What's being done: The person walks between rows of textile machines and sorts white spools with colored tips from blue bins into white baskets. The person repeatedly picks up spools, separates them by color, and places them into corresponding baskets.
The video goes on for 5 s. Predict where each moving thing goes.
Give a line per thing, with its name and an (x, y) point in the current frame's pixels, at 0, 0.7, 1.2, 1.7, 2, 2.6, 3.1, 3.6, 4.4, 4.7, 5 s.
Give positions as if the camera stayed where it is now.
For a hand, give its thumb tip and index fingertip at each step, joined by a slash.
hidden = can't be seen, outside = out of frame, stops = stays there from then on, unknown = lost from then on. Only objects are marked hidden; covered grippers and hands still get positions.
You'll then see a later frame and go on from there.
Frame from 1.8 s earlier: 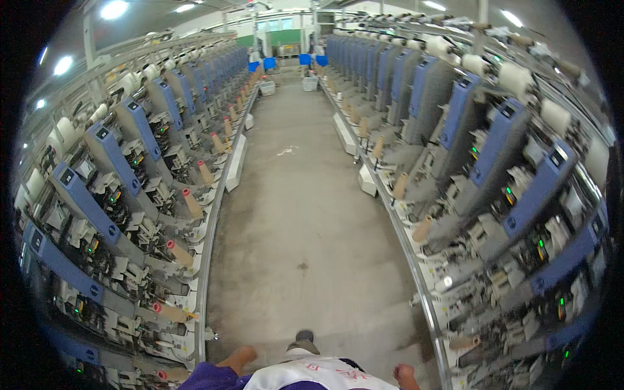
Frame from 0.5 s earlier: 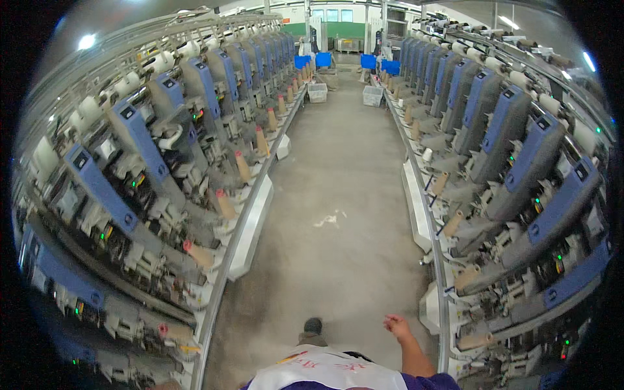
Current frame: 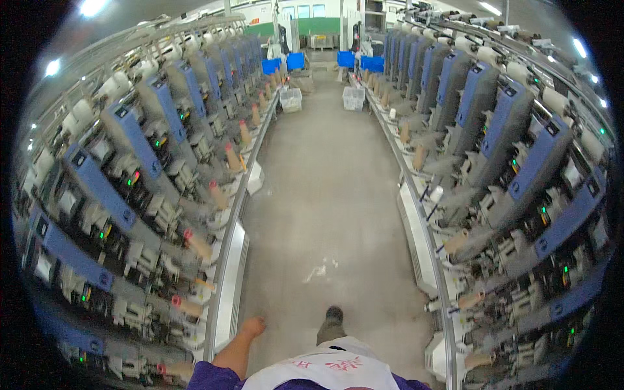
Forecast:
left hand: (266, 327)/(264, 324) (259, 257)/(258, 261) (296, 149)/(295, 151) (282, 151)/(280, 155) (300, 103)/(300, 105) (298, 109)/(297, 112) (301, 82)/(301, 83) (301, 77)/(301, 78) (295, 60)/(294, 60) (297, 69)/(293, 69) (298, 69)/(294, 71)
right hand: (408, 383)/(409, 382) (359, 221)/(358, 222) (388, 204)/(388, 207) (347, 124)/(346, 124) (361, 130)/(363, 133) (345, 89)/(344, 90) (346, 88)/(346, 89) (334, 71)/(333, 72) (317, 63)/(316, 64) stops

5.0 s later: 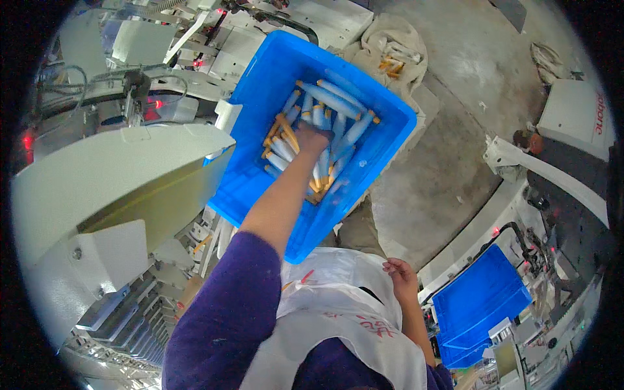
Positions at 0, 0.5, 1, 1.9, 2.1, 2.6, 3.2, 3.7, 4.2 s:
pair of white spools with orange tips: (318, 121) (423, 249) (409, 274) (383, 299) (312, 322) (218, 309) (202, 310) (203, 300) (214, 296)
bunch of three white spools with orange tips: hidden (336, 134) (336, 136) outside (201, 387) (201, 338) (194, 330) (198, 333) (206, 327)
left hand: (328, 137)/(306, 124) (397, 256)/(406, 216) (357, 138)/(339, 113) (217, 382)/(218, 347) (193, 346)/(214, 303) (207, 316)/(206, 288) (202, 315)/(196, 291) (208, 320)/(202, 300) (219, 318)/(214, 304)
right hand: (391, 270)/(389, 261) (416, 285)/(412, 218) (407, 288)/(411, 239) (392, 306)/(385, 230) (329, 321)/(304, 259) (236, 317)/(228, 279) (222, 317)/(212, 290) (223, 303)/(207, 281) (230, 300)/(217, 279)

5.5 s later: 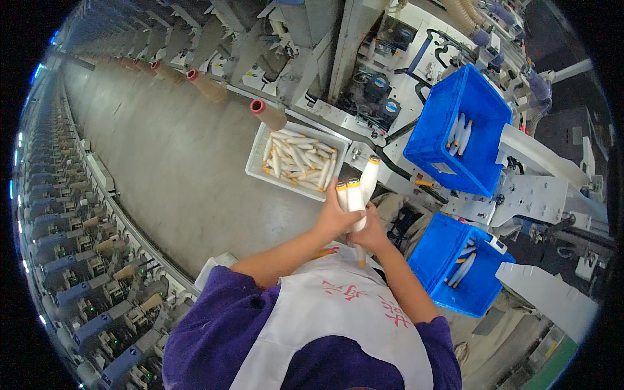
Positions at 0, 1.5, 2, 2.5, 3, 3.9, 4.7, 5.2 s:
pair of white spools with orange tips: hidden hidden (433, 240) (415, 233) (456, 274) (398, 362) (397, 354) (395, 354)
bunch of white spools with orange tips: hidden hidden (469, 273) (469, 273) (469, 273) (469, 273) (462, 268) (455, 262)
left hand: (359, 215)/(335, 177) (454, 275)/(457, 266) (441, 233)/(442, 218) (429, 231)/(434, 210) (470, 271)/(472, 261) (431, 233)/(429, 225) (445, 278)/(445, 277) (439, 269)/(441, 268)
right hand: (344, 236)/(352, 209) (398, 308)/(401, 304) (405, 327)/(406, 324) (394, 327)/(395, 324) (426, 328)/(430, 324) (416, 367)/(418, 354) (411, 361)/(414, 346) (408, 361)/(411, 347)

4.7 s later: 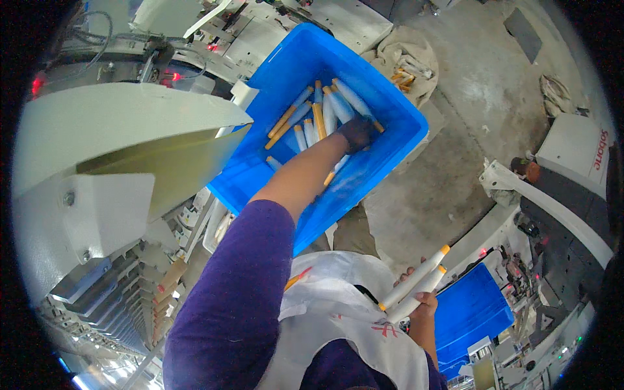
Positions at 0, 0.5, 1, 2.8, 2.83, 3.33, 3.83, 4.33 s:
bunch of white spools with orange tips: (343, 117) (330, 130) (274, 252) hidden hidden hidden hidden hidden
single white spool with orange tip: hidden hidden (316, 116) (316, 116) (316, 116) (316, 116) (329, 118) (211, 269)
left hand: (367, 139)/(369, 136) (349, 145)/(353, 138) (296, 241)/(302, 193) (227, 232)/(225, 223) (229, 228)/(228, 218) (315, 112)/(311, 105) (335, 117)/(331, 107) (241, 259)/(239, 250)
right hand: (420, 297)/(424, 259) (420, 298)/(426, 260) (411, 316)/(431, 249) (285, 253)/(285, 241) (289, 255)/(290, 243) (354, 276)/(356, 264) (375, 278)/(376, 267) (369, 261)/(368, 250)

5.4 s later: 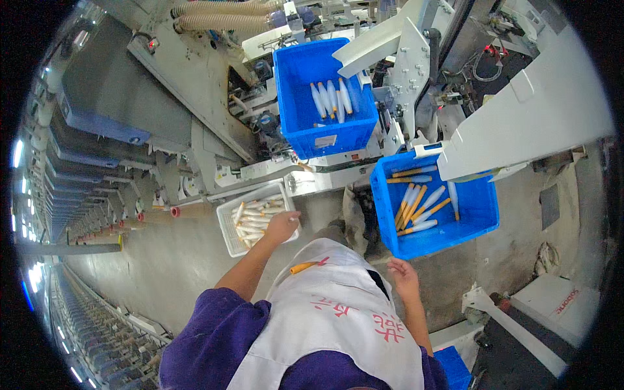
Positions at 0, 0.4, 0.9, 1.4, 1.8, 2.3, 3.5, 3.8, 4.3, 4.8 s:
bunch of white spools with orange tips: (324, 99) (324, 99) (325, 104) (327, 103) (312, 101) (353, 130) (370, 175) (369, 191) (369, 179) (378, 189)
bunch of three white spools with orange tips: (340, 105) (340, 105) (340, 105) (340, 105) (340, 105) (340, 105) (332, 119) (334, 109) (325, 112) (303, 100)
left hand: (295, 221)/(297, 214) (312, 105)/(303, 98) (335, 120)/(312, 110) (333, 115)/(327, 115) (301, 121)/(304, 118) (313, 161)/(332, 126) (341, 138)/(340, 136) (349, 126)/(351, 125) (342, 127)/(345, 127) (311, 97)/(320, 82)
right hand: (391, 270)/(392, 261) (376, 252)/(377, 245) (348, 253)/(351, 249) (351, 230)/(355, 224) (354, 157)/(361, 152) (360, 141)/(359, 111) (390, 187)/(384, 171) (378, 193)/(376, 183) (387, 192)/(385, 176) (393, 204)/(383, 176)

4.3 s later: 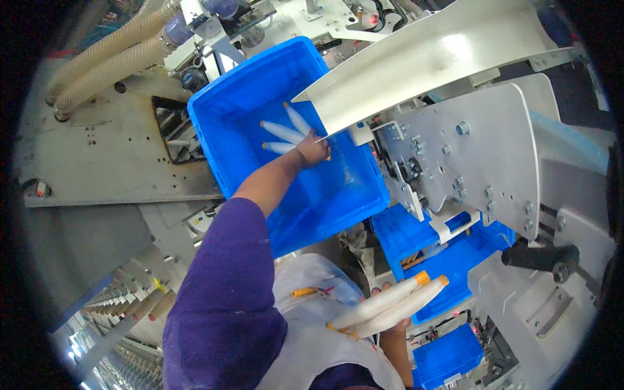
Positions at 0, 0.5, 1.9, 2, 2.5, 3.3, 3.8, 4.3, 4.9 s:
bunch of white spools with orange tips: (388, 306) (399, 319) (250, 284) (241, 280) hidden hidden hidden hidden hidden
bunch of three white spools with orange tips: (293, 136) (287, 293) (247, 292) (241, 288) hidden hidden hidden hidden hidden
left hand: (322, 154)/(325, 151) (301, 300)/(308, 282) (264, 305)/(256, 294) (268, 303)/(262, 293) (279, 306)/(279, 301) (406, 344)/(410, 338) (458, 355)/(459, 352) (443, 336)/(447, 338) (422, 350)/(428, 350)
right hand: (409, 315)/(402, 280) (415, 330)/(402, 290) (281, 306)/(285, 293) (300, 303)/(302, 295) (381, 320)/(379, 317) (363, 358)/(366, 355) (376, 367)/(378, 364) (382, 364)/(384, 363) (380, 364)/(382, 362)

